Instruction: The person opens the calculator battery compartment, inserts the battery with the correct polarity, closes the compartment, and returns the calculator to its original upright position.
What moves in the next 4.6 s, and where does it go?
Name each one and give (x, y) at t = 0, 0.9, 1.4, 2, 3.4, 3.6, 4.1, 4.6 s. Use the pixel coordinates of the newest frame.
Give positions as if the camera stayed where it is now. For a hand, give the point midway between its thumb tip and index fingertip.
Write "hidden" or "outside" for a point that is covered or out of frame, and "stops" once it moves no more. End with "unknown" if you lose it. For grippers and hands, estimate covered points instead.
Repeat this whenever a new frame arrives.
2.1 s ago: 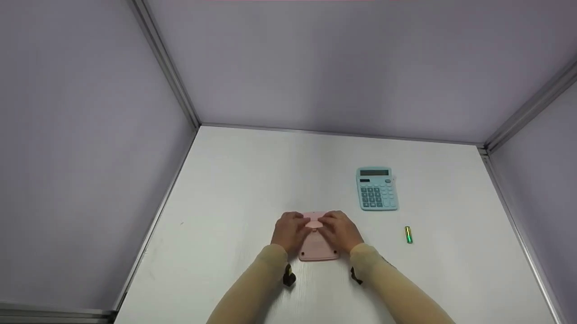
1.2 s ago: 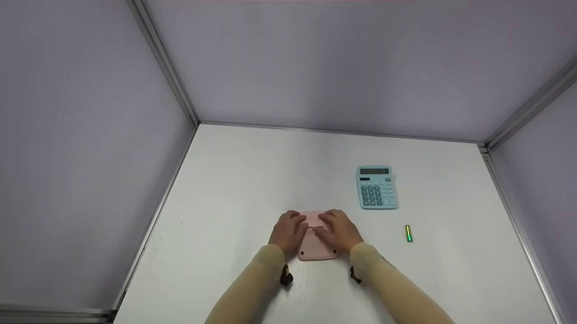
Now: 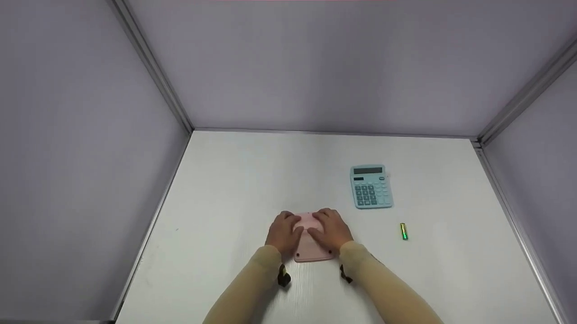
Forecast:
pink calculator: (312, 238) (313, 235) (313, 234) (309, 228) (300, 224) (303, 226) (304, 222) (302, 213)
left hand: (300, 222) (299, 227) (310, 235) (311, 230) (287, 218) (288, 219) (295, 220) (290, 220)
right hand: (309, 222) (330, 223) (327, 225) (321, 218) (313, 229) (314, 228) (318, 224) (314, 217)

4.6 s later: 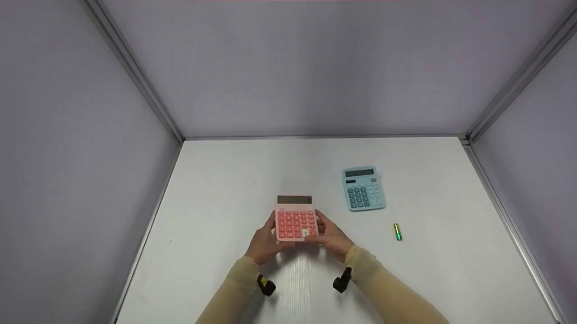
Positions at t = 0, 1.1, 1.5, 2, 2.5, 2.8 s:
pink calculator: (296, 219) (294, 197) stops
left hand: (284, 226) (280, 207) (281, 203) (280, 203) (276, 206) (273, 211)
right hand: (308, 223) (305, 207) (305, 202) (305, 202) (306, 205) (309, 208)

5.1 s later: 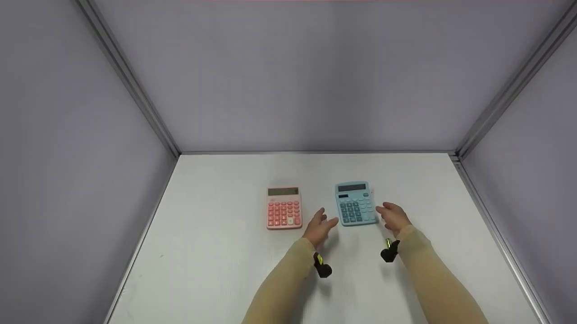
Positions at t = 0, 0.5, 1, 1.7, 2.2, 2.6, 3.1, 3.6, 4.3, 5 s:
light blue calculator: (355, 203) (355, 203) (355, 201) (352, 204) (347, 212) (343, 222) (341, 232) (340, 237) stops

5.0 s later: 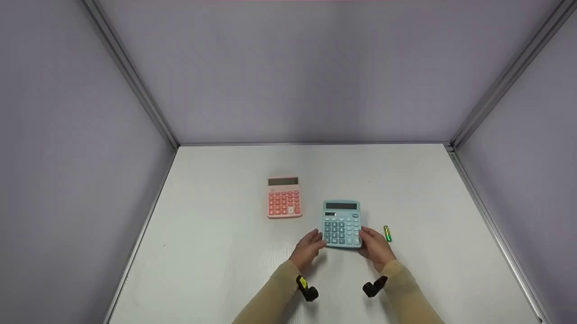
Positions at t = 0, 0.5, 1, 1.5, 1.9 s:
left hand: (320, 235) (319, 235) (319, 236) (316, 233) (311, 222)

